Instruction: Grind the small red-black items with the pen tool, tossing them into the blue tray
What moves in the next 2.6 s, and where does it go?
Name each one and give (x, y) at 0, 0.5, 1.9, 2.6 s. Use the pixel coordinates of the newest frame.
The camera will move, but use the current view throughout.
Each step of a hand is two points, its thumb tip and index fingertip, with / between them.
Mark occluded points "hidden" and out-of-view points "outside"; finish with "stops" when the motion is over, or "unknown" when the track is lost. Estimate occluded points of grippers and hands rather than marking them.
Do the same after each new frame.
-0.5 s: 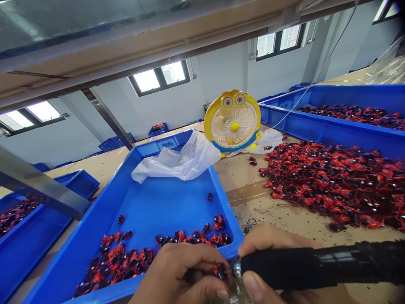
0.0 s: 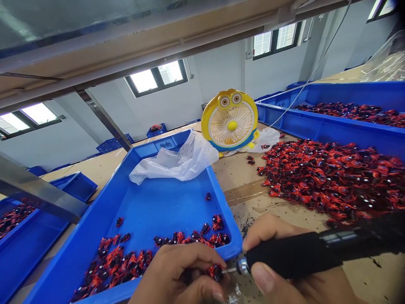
black pen grinder tool: (301, 254) (316, 245) (313, 252) (305, 280)
small red-black plastic item: (215, 273) (216, 273) (219, 280) (222, 280)
left hand: (234, 295)/(228, 280) (233, 287)/(227, 280) outside/(231, 282) outside/(236, 281)
right hand: (244, 260)/(249, 263) (274, 251)/(267, 253) (272, 264)/(262, 255) (261, 285)/(255, 269)

